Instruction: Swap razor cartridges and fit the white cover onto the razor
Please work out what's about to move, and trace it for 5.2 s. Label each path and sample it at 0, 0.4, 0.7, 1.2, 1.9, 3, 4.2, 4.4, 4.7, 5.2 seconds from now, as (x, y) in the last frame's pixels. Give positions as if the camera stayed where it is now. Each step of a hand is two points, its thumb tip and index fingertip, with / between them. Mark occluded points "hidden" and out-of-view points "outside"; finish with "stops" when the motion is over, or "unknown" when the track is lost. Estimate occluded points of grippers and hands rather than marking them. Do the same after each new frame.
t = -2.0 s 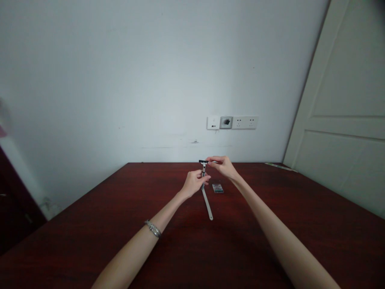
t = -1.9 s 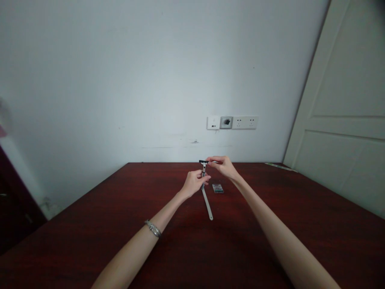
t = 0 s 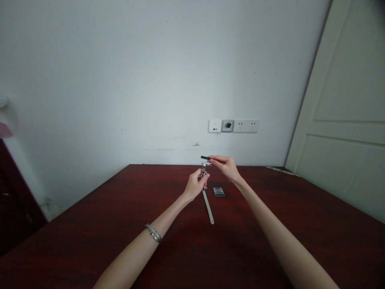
left hand: (209, 175)/(208, 176) (208, 172)/(207, 174) (205, 171)/(207, 177) (203, 170)/(206, 175) (201, 168)/(205, 177) (202, 170)/(205, 178) stops

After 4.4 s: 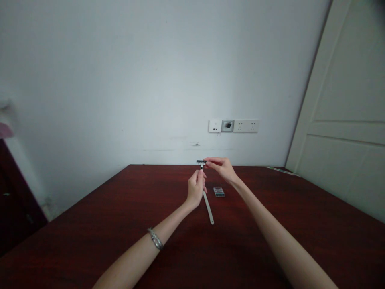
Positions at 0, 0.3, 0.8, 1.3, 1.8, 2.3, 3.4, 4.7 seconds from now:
black and silver razor handle: (202, 170) (201, 170) (202, 170) (202, 171) (202, 171) (202, 171) (203, 170) (194, 163)
left hand: (201, 171)/(205, 178) (202, 171)/(205, 178) (202, 172)/(205, 179) (202, 174)/(206, 181) (202, 174)/(205, 181) (202, 173)/(205, 181) (204, 172)/(207, 178) (197, 165)/(199, 170)

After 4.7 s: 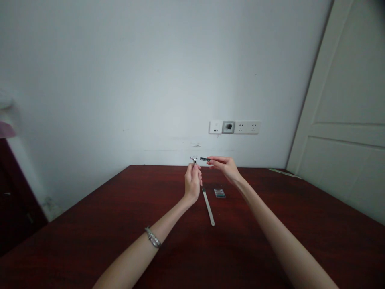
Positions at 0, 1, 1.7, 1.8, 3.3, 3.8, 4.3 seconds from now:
black and silver razor handle: (195, 164) (197, 168) (191, 166) (191, 166) (203, 171) stops
green and black razor cartridge: (205, 159) (207, 168) (201, 162) stops
left hand: (198, 166)/(200, 170) (206, 167)/(205, 170) (200, 163)/(199, 165) (200, 163)/(199, 165) (203, 171)/(207, 181) stops
right hand: (210, 161)/(208, 159) (208, 165)/(202, 164) (204, 168)/(200, 162) (204, 167)/(201, 164) (209, 164)/(205, 162) stops

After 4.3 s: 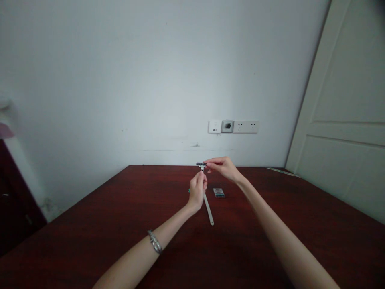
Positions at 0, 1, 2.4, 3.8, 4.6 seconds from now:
black and silver razor handle: (202, 170) (202, 170) (202, 171) (198, 175) (198, 190)
green and black razor cartridge: (201, 164) (201, 165) (202, 166) (197, 159) (196, 180)
left hand: (202, 172)/(206, 181) (202, 171)/(205, 181) (203, 171)/(206, 181) (200, 170)/(199, 170) (186, 181)/(186, 183)
right hand: (207, 165)/(203, 164) (207, 165)/(203, 165) (207, 166)/(203, 166) (196, 181)/(202, 188) (197, 196)/(200, 197)

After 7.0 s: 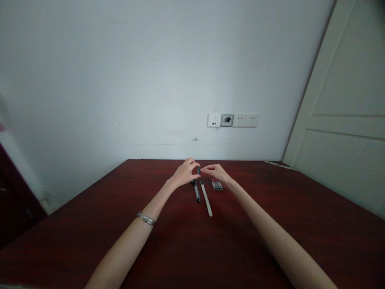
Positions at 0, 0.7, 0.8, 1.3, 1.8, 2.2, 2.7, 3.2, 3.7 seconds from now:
green and black razor cartridge: (199, 171) (201, 171) (202, 171) (201, 164) (198, 164) (199, 170) (205, 171) (218, 184) (216, 184)
left hand: (200, 177)/(201, 168) (200, 176)/(201, 168) (200, 175)/(201, 167) (200, 169)/(199, 168) (196, 168)/(197, 170) (196, 173)/(196, 175) (194, 168)/(194, 169) (193, 170)/(193, 170) (195, 172)/(195, 173)
right hand: (201, 170)/(200, 173) (203, 172)/(202, 174) (203, 172)/(202, 174) (202, 165)/(201, 167) (203, 165)/(202, 160) (202, 171)/(200, 169) (210, 173)/(209, 172) (222, 185)/(221, 184) (220, 185)/(220, 185)

